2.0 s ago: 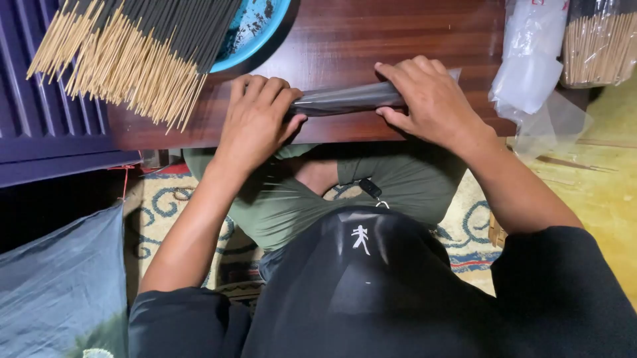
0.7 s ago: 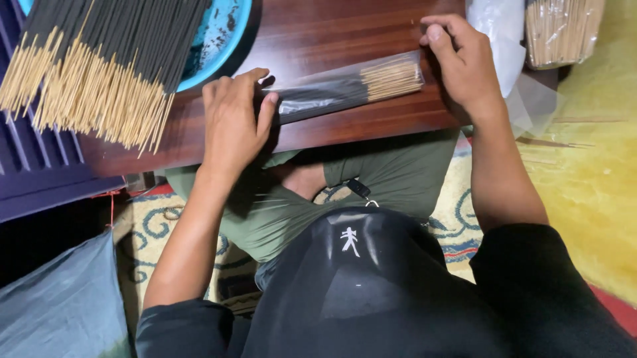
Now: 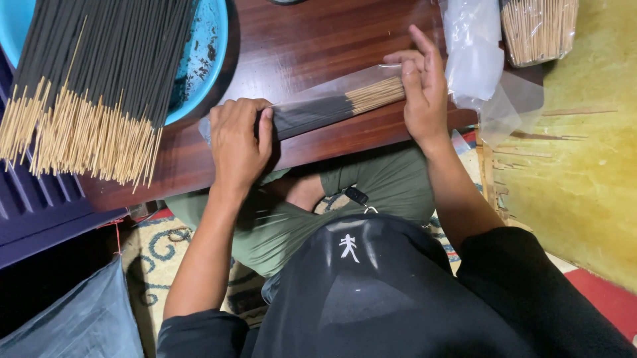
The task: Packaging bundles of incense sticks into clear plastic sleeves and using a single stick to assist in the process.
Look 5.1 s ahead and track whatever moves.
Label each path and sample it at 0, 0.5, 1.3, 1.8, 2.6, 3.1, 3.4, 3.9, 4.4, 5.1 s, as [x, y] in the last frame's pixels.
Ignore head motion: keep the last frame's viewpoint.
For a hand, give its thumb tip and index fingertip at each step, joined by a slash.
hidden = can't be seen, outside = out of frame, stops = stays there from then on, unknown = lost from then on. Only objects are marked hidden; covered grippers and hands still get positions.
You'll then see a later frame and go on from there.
incense bundle in clear plastic sleeve: [311, 111] [317, 117] [324, 117] [327, 118] [323, 115] [322, 114] [322, 117] [319, 115] [324, 123] [317, 132]
left hand: [267, 111]/[267, 109] [255, 125]/[248, 106] [240, 146]/[233, 122] [225, 151]/[234, 131] [237, 131]/[227, 133] [225, 132]/[226, 133] [220, 136]/[226, 127] [219, 139]/[225, 131] [220, 190]/[212, 169] [122, 148]/[107, 142]
right hand: [406, 66]/[414, 30] [396, 68]/[406, 35] [411, 60]/[426, 29] [421, 64]/[433, 39] [418, 65]/[430, 35] [415, 62]/[425, 35] [415, 64]/[425, 36] [413, 65]/[420, 38] [407, 68]/[409, 43] [166, 67]/[143, 70]

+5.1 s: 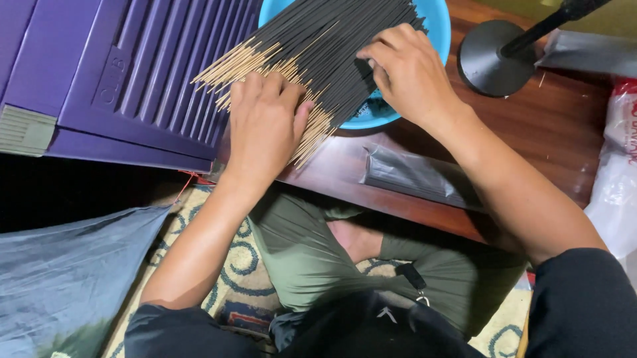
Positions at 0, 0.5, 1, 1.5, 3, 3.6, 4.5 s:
single black incense stick: hidden hidden hidden hidden hidden [619, 195] outside
left hand: [308, 102]/[301, 90] [305, 98]/[298, 93] [308, 97]/[302, 91] [312, 98]/[306, 94] [401, 152]/[406, 120] [452, 182]/[454, 173] [498, 208]/[503, 193]
right hand: [378, 63]/[364, 55] [357, 61]/[345, 57] [357, 65]/[339, 57] [358, 69]/[342, 61] [582, 124]/[574, 133] [602, 200]/[611, 188] outside

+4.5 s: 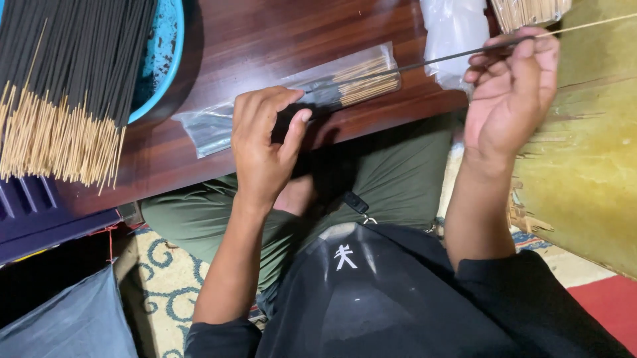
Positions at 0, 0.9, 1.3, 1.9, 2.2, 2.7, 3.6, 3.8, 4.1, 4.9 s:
incense bundle in clear plastic sleeve: [294, 101] [292, 112] stops
single black incense stick: [476, 52] [543, 61] [535, 59] [482, 47] [484, 45] [444, 47] [433, 45] [404, 57] [400, 56] [335, 75]
left hand: [309, 112]/[300, 96] [343, 74]/[344, 66] [346, 71]/[344, 71] [347, 73]/[345, 73] [346, 77]/[345, 73] [345, 75]/[343, 78] [347, 72]/[346, 75] [347, 71]/[346, 75] [345, 70]/[346, 74] [341, 72]/[345, 71]
right hand: [529, 44]/[527, 36] [607, 68]/[606, 57] [575, 58]/[578, 56] [511, 43]/[512, 37] [506, 44]/[508, 35] [477, 41]/[476, 31] [470, 39]/[470, 31] [447, 50]/[445, 43] [455, 39]/[483, 8] [438, 53]/[434, 40]

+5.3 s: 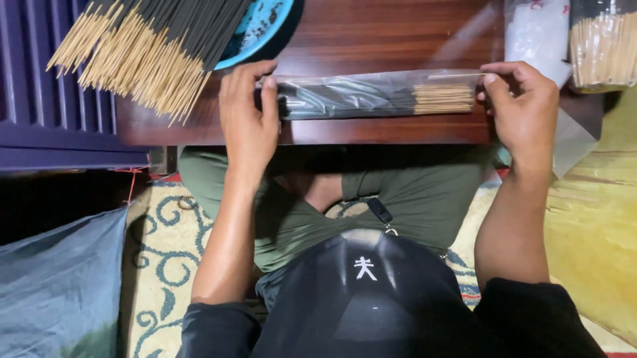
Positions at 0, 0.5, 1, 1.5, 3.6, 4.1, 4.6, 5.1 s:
left hand: [274, 83]/[277, 66] [262, 98]/[260, 83] [257, 98]/[258, 70] [249, 92]/[253, 85] [59, 23]/[61, 34] [54, 19]/[48, 24] outside [165, 82]/[141, 48]
right hand: [490, 80]/[485, 71] [476, 83]/[474, 70] [490, 76]/[488, 57] [473, 81]/[487, 54] unknown

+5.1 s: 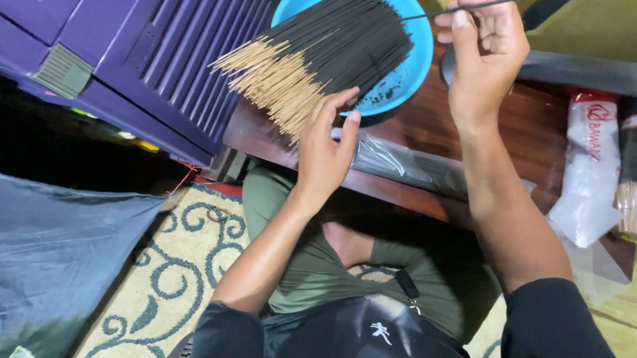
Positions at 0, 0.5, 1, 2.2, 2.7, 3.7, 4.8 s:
single black incense stick: [508, 2] [575, 128] [557, 166] [504, 185] [495, 186] [498, 188] [626, 279]
left hand: [355, 117]/[356, 93] [389, 121]/[393, 105] [409, 146]/[410, 130] [396, 156]/[398, 144] [400, 164]/[402, 152] [401, 165]/[403, 154] [505, 190]/[511, 180]
right hand: [460, 17]/[465, 6] [525, 130]/[525, 118] [522, 166]/[523, 156] [534, 198]/[533, 188] [536, 201]/[533, 194] [535, 205]/[531, 199] outside

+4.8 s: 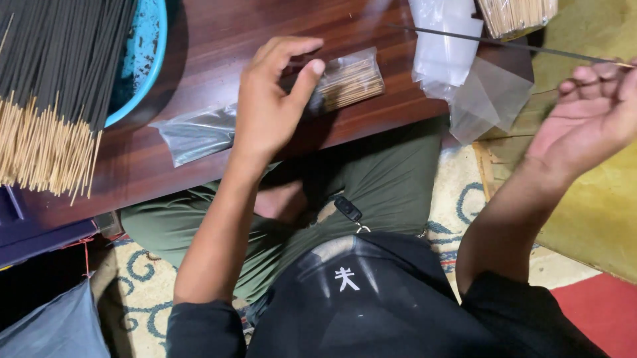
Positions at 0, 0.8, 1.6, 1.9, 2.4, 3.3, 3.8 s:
single black incense stick: [542, 50] [511, 70] [465, 46] [414, 53] [387, 54] [326, 70] [316, 78]
left hand: [318, 68]/[318, 47] [355, 56]/[351, 55] [348, 60]/[354, 62] [356, 57]/[358, 60] [342, 54]/[341, 41] [238, 104]/[239, 101] [232, 102]/[240, 90]
right hand: outside/[620, 66] [595, 76]/[591, 63] [519, 37]/[517, 27] [488, 37]/[495, 20] [466, 31]/outside [445, 25]/outside [442, 36]/[457, 4]

